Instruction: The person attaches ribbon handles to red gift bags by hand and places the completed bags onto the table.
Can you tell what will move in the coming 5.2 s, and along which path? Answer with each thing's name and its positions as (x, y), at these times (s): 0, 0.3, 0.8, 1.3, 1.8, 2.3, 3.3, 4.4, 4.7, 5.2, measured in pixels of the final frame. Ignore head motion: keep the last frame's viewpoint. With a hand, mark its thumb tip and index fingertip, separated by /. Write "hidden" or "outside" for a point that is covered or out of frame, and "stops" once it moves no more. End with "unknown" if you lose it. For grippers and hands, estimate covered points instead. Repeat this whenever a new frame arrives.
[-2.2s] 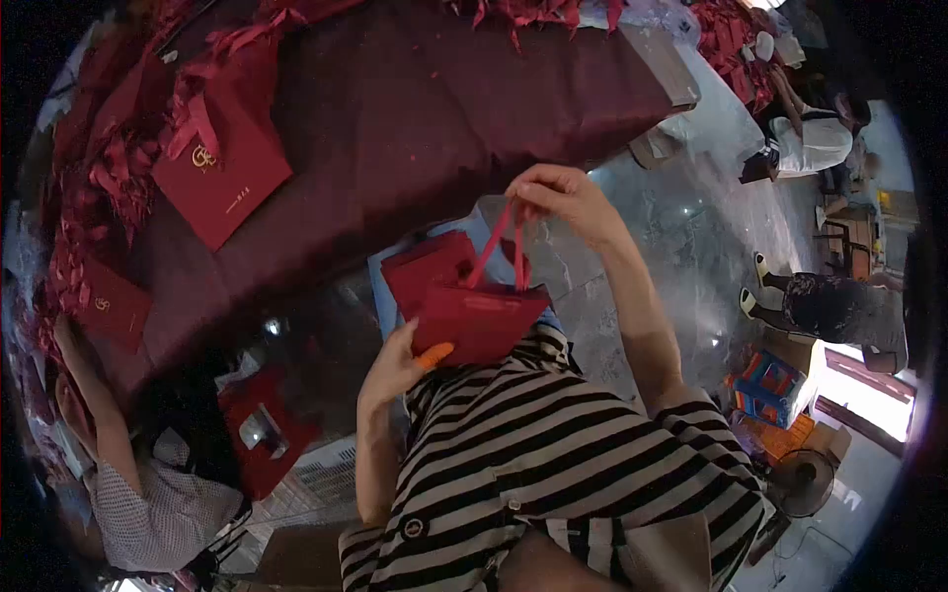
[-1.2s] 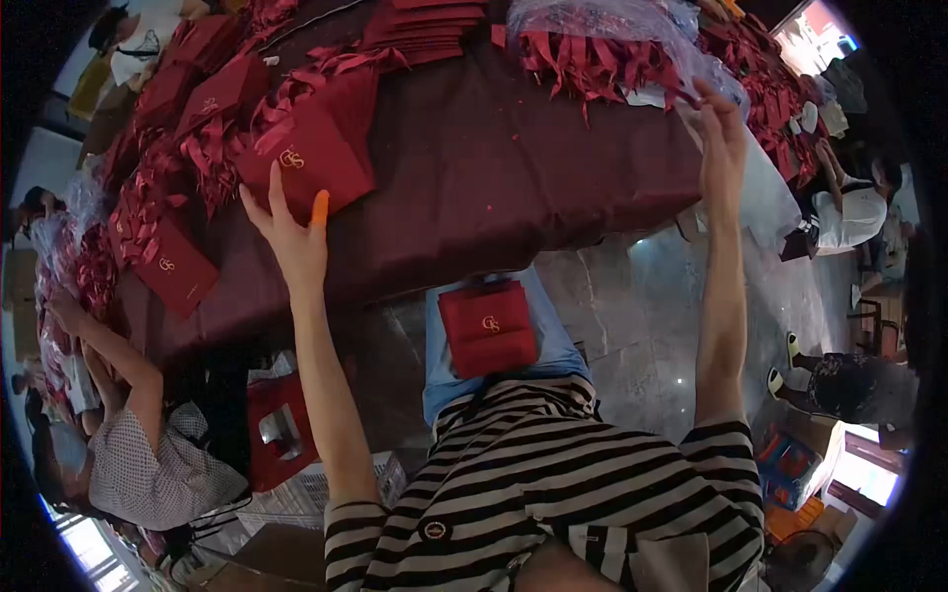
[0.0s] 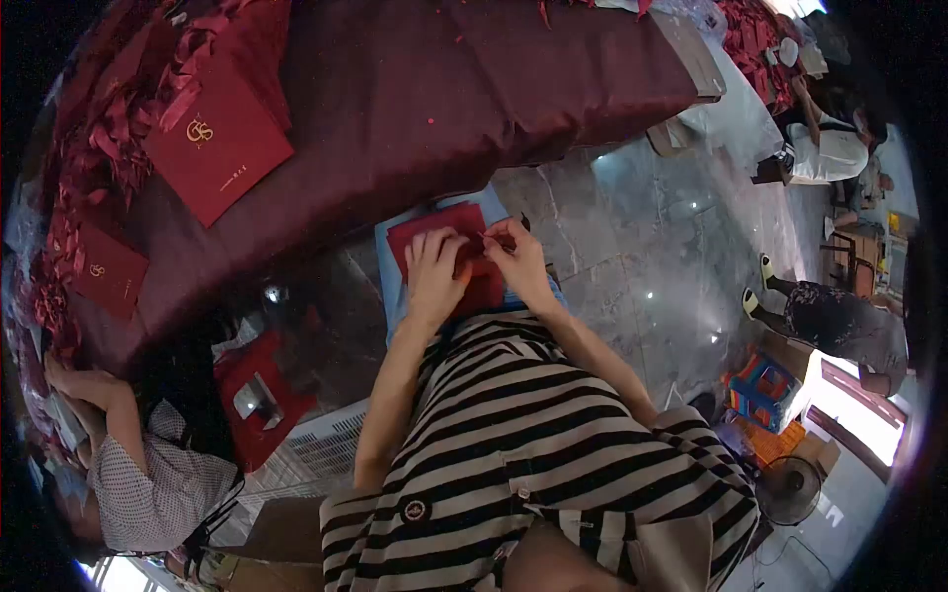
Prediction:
red gift bag with gold logo: (462, 277) (451, 295) (452, 295) (445, 301) (446, 299) (454, 287) (429, 308) (427, 312) (432, 310) (448, 299)
red satin ribbon: (490, 243) (517, 242) (514, 241) (506, 238) (484, 275) (525, 249) (469, 250) (482, 256) (434, 274) (466, 286)
left hand: (464, 262)/(461, 234) (442, 262)/(444, 240) (446, 266)/(447, 248) (431, 257)/(429, 251) (439, 249)/(442, 240) (411, 233)/(412, 224) (416, 286)/(409, 265) (415, 291)/(412, 266) (412, 294)/(417, 271) (430, 283)/(426, 270)
right hand: (487, 242)/(488, 234) (477, 260)/(476, 252) (467, 260)/(467, 250) (457, 273)/(461, 259) (480, 294)/(467, 244) (647, 262)/(601, 243) (438, 281)/(441, 273) (427, 281)/(432, 269) (428, 280)/(433, 254) (432, 256)/(435, 247)

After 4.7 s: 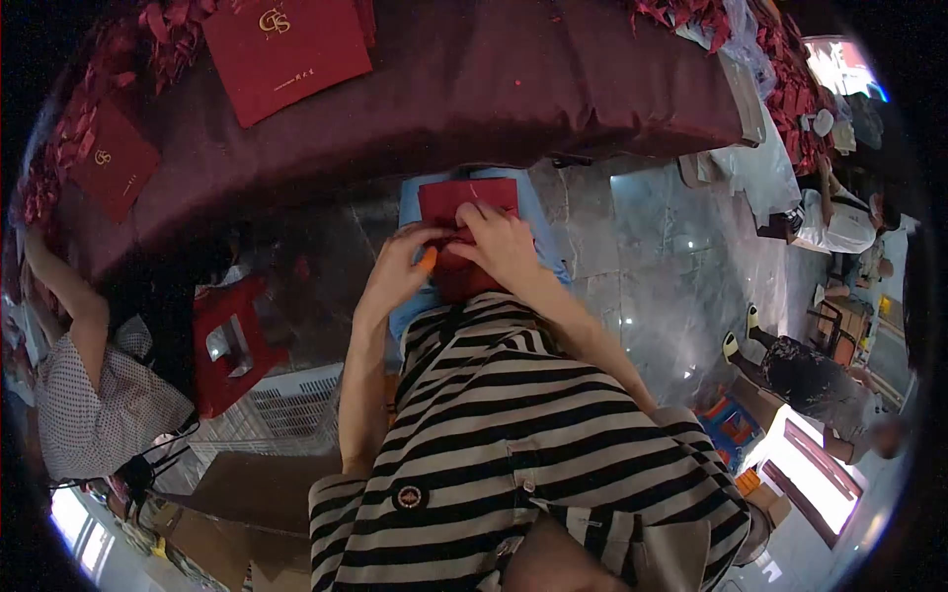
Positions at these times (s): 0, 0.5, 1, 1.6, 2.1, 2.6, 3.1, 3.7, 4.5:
red gift bag with gold logo: (461, 272) (479, 265) (503, 263) (511, 262) (454, 234) (425, 226) (456, 255) (451, 251) (475, 271)
red satin ribbon: (462, 240) (495, 258) (520, 265) (539, 278) (456, 195) (462, 178) (453, 185) (431, 178) (463, 196)
red satin ribbon: hidden hidden hidden hidden hidden hidden (690, 136) (534, 243) (544, 223)
left hand: (436, 255)/(446, 233) (455, 249)/(454, 234) (488, 246)/(481, 216) (512, 271)/(507, 251) (457, 281)/(457, 204) (474, 247)/(498, 218) (458, 234)/(455, 209) (436, 213)/(439, 194) (475, 236)/(484, 213)
right hand: (453, 245)/(465, 220) (470, 220)/(472, 212) (491, 244)/(489, 234) (524, 239)/(522, 235) (679, 132)/(669, 112) (617, 44)/(613, 37) (793, 131)/(789, 121) (499, 240)/(500, 234) (499, 236)/(508, 233)

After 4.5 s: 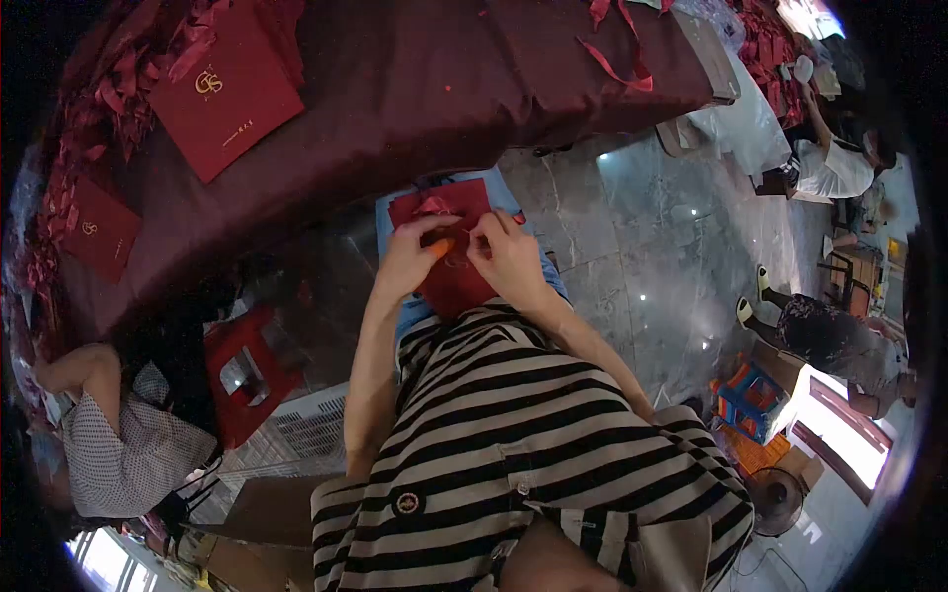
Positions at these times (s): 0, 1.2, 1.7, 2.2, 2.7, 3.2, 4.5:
red gift bag with gold logo: (453, 278) (457, 272) (475, 280) (470, 264) (477, 266) (473, 268) (465, 280)
red satin ribbon: (431, 206) (429, 203) (442, 203) (453, 204) (454, 200) (461, 200) (461, 198)
red satin ribbon: (515, 221) (503, 258) (510, 254) (556, 238) (561, 215) (496, 219) (489, 218)
left hand: (449, 244)/(456, 219) (447, 230)/(445, 224) (478, 236)/(478, 227) (436, 197)/(430, 183) (441, 251)/(447, 226) (436, 258)/(434, 230) (431, 259)/(439, 234)
right hand: (472, 241)/(479, 236) (535, 302)/(496, 251) (508, 253)/(506, 232) (654, 273)/(616, 250) (662, 199)/(647, 196) (497, 235)/(501, 249) (453, 255)/(463, 244)

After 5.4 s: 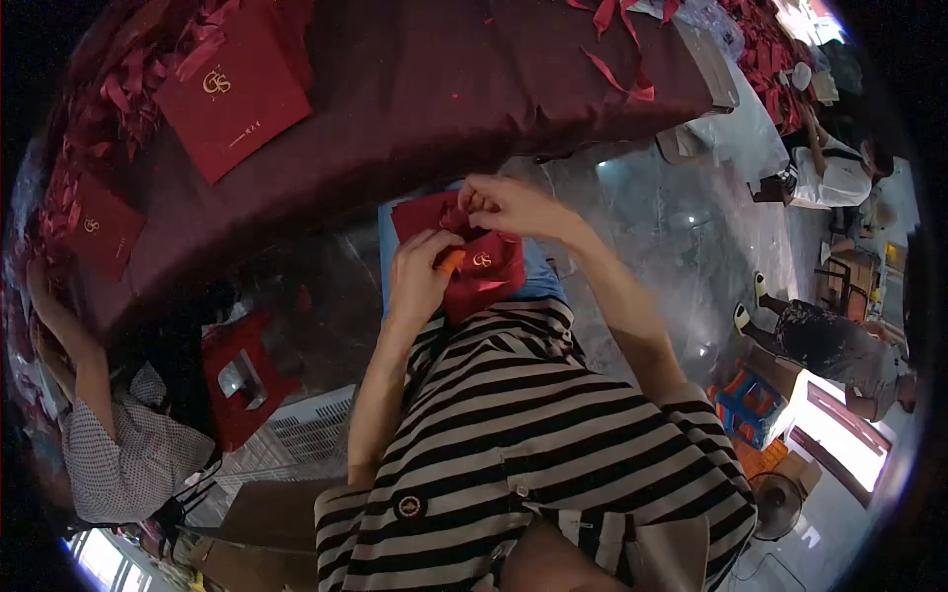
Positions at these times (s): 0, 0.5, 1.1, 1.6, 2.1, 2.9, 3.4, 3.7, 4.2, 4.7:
red gift bag with gold logo: (483, 272) (500, 276) (496, 275) (265, 132) (240, 81) (240, 118) stops
red gift bag with gold logo: (424, 216) (424, 216) (424, 216) (424, 216) (424, 216) (469, 252) (470, 266) (466, 276) (471, 276) (476, 275)
red satin ribbon: (458, 212) (488, 209) (526, 206) outside outside (283, 10) stops
red satin ribbon: (508, 252) (510, 262) (558, 217) (211, 64) (207, 44) (213, 66) stops
red satin ribbon: (624, 87) (624, 87) (624, 87) (595, 57) (735, 133) (547, 222) (498, 240) (482, 248) (478, 240) (474, 243)
left hand: (462, 255)/(458, 241) (487, 272)/(484, 250) (473, 292)/(465, 260) (254, 174)/(148, 153) (244, 101)/(181, 76) (456, 228)/(444, 190) (453, 247)/(454, 230) (457, 246)/(457, 227) (453, 252)/(454, 232) (457, 257)/(459, 241)
right hand: (473, 213)/(466, 200) (491, 255)/(489, 246) (562, 170)/(555, 169) (595, 60)/(603, 48) (826, 171)/(822, 158) (476, 214)/(474, 193) (495, 239)/(499, 232) (480, 248)/(491, 242) (477, 243)/(489, 234) (477, 243)/(482, 227)

